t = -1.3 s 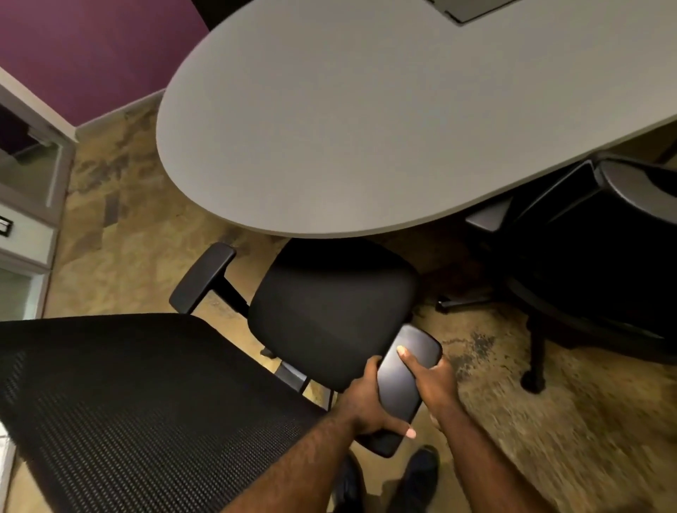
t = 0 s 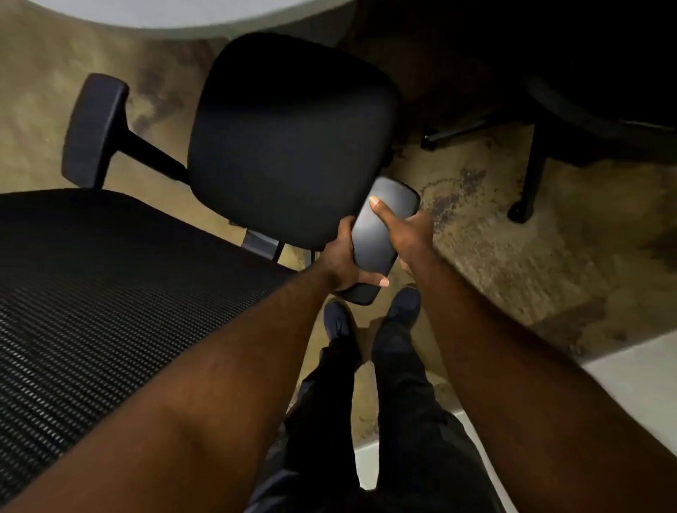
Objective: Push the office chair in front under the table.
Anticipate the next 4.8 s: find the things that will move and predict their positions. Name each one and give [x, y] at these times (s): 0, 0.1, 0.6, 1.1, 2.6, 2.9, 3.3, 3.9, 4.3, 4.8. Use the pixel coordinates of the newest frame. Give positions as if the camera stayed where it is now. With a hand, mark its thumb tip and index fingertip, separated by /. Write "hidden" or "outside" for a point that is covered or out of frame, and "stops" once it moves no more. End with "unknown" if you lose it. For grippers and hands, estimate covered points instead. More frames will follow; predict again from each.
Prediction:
black mesh-back office chair: [238, 217] [236, 214] [233, 215] [233, 215] [247, 196] [243, 187] [253, 158] [266, 108] [260, 91] [250, 58]
left hand: [387, 283]/[351, 216] [388, 281]/[352, 215] [376, 242]/[325, 175] [256, 155]/[232, 78] outside outside outside outside outside outside
right hand: [372, 197]/[395, 208] [373, 195]/[396, 207] [398, 190]/[427, 173] [313, 107]/[335, 65] outside outside outside outside/[96, 36] outside outside

